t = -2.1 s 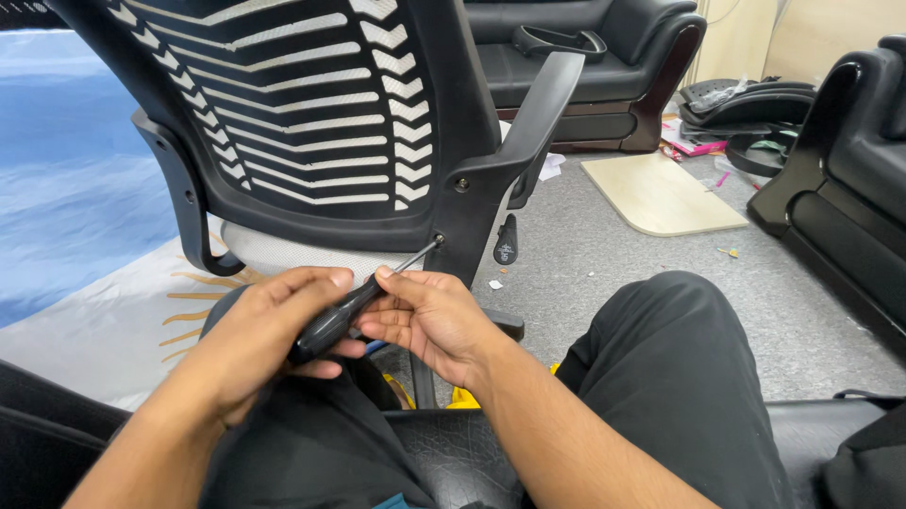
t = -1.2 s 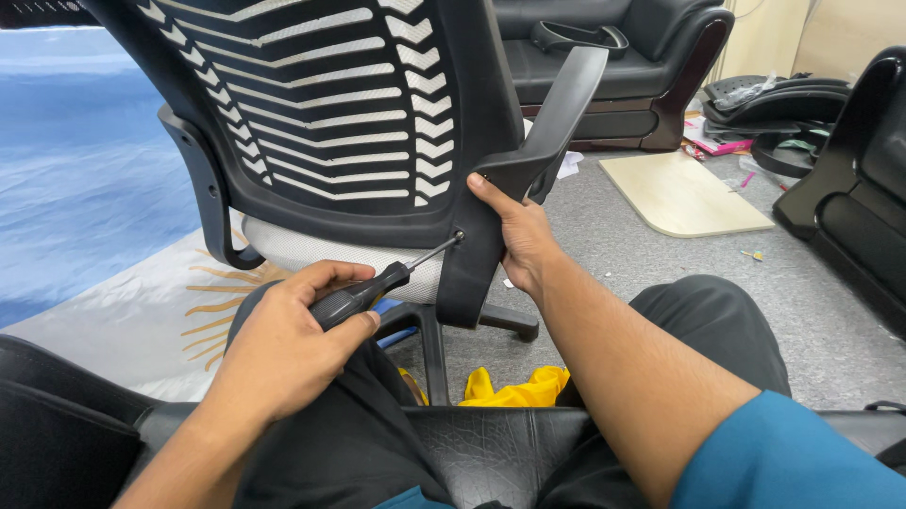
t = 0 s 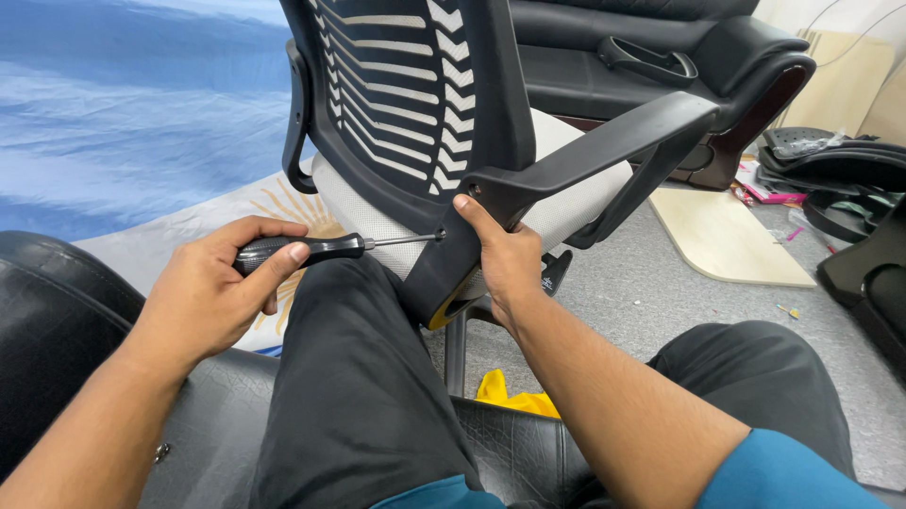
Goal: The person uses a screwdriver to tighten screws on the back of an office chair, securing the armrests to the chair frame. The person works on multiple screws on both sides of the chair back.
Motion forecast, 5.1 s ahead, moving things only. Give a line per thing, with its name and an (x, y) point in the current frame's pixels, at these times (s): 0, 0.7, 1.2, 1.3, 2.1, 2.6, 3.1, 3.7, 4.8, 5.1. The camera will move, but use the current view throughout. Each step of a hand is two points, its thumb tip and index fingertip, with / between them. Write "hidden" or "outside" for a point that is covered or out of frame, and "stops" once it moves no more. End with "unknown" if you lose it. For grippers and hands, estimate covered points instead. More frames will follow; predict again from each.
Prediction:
black-handled screwdriver: (333, 247) (336, 238) (344, 253) (345, 254) (349, 269) (348, 266) (416, 285) (617, 299) (629, 284) (628, 275)
black and white mesh office chair: (411, 170) (411, 163) (417, 164) (418, 165) (420, 165) (422, 165) (414, 168) (480, 174) (464, 163) (463, 163)
left hand: (303, 255)/(303, 242) (319, 234)/(313, 227) (311, 231)/(310, 262) (311, 238)/(310, 267) (336, 297)/(318, 280) (339, 280)/(316, 282) (385, 303)/(387, 302) (677, 338)/(630, 341) (473, 204)/(467, 207) (478, 207)/(467, 207)
right hand: (461, 203)/(466, 218) (460, 203)/(466, 220) (461, 204)/(469, 219) (462, 205)/(470, 219) (474, 202)/(477, 223) (474, 200)/(480, 226) (531, 196)/(524, 217) (631, 254)/(617, 300) (640, 273)/(609, 279) (646, 266)/(614, 265)

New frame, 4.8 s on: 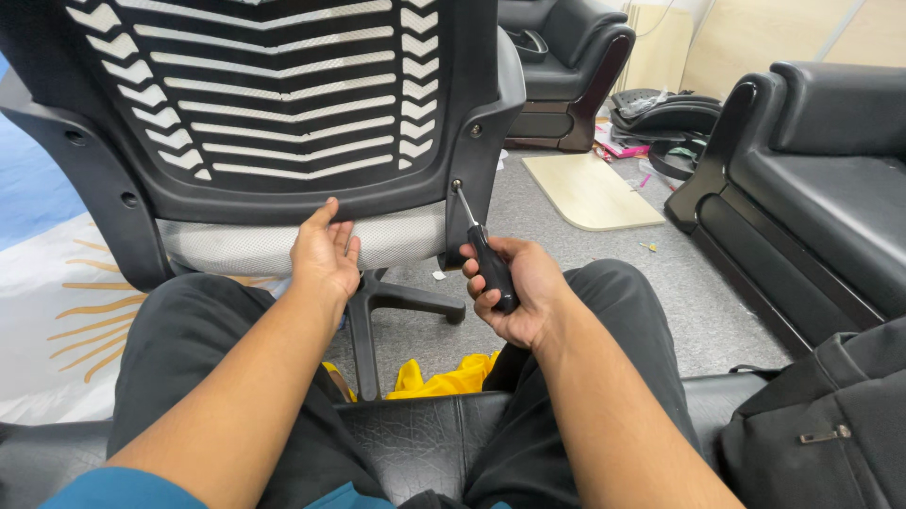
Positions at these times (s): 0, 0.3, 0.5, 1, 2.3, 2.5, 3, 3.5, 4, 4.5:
black-handled screwdriver: (484, 254) (481, 246) (481, 242) (491, 229) (498, 221) (496, 212) (494, 220) (497, 228) (490, 205) (497, 217)
left hand: (334, 203)/(333, 206) (340, 205)/(335, 206) (340, 202)/(335, 206) (347, 194)/(357, 206) (341, 201)/(348, 213) (346, 200)/(350, 210) (343, 203)/(350, 217) (339, 202)/(346, 212) (344, 201)/(349, 208) (344, 201)/(347, 205)
right hand: (492, 243)/(466, 253) (494, 235)/(467, 239) (496, 230)/(473, 235) (496, 217)/(480, 227) (500, 216)/(500, 229) (498, 220)/(496, 225) (504, 216)/(494, 226) (502, 214)/(496, 226) (496, 213)/(498, 218) (516, 214)/(495, 218)

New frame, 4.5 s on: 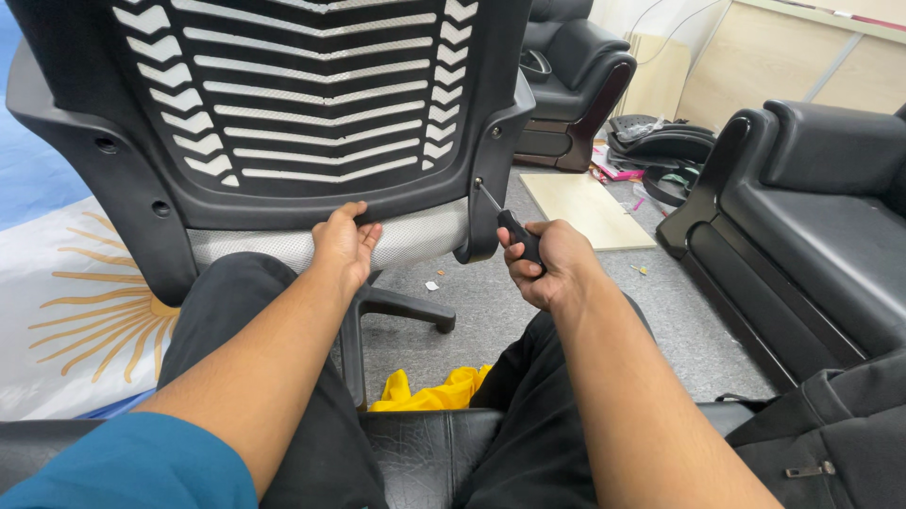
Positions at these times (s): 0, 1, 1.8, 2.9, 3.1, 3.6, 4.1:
left hand: (360, 203)/(362, 207) (349, 199)/(355, 217) (350, 201)/(360, 217) (353, 211)/(360, 214) (336, 207)/(361, 218) (341, 201)/(366, 218) (351, 202)/(371, 222)
right hand: (530, 228)/(509, 230) (512, 226)/(506, 238) (514, 233)/(511, 246) (511, 228)/(507, 254) (528, 213)/(502, 227) (535, 218)/(502, 220) (527, 205)/(507, 222)

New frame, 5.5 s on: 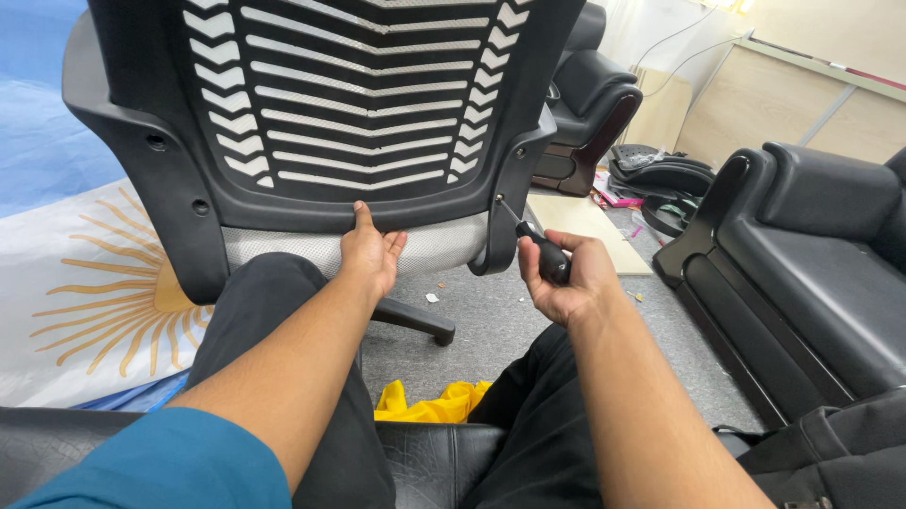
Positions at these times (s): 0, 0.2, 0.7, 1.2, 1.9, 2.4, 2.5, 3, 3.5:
right hand: (550, 235)/(534, 245) (538, 233)/(527, 242) (553, 233)/(540, 255) (550, 238)/(532, 244) (552, 246)/(530, 257) (535, 242)/(528, 257) (532, 243)/(526, 262) (544, 234)/(528, 245) (537, 241)/(534, 253)

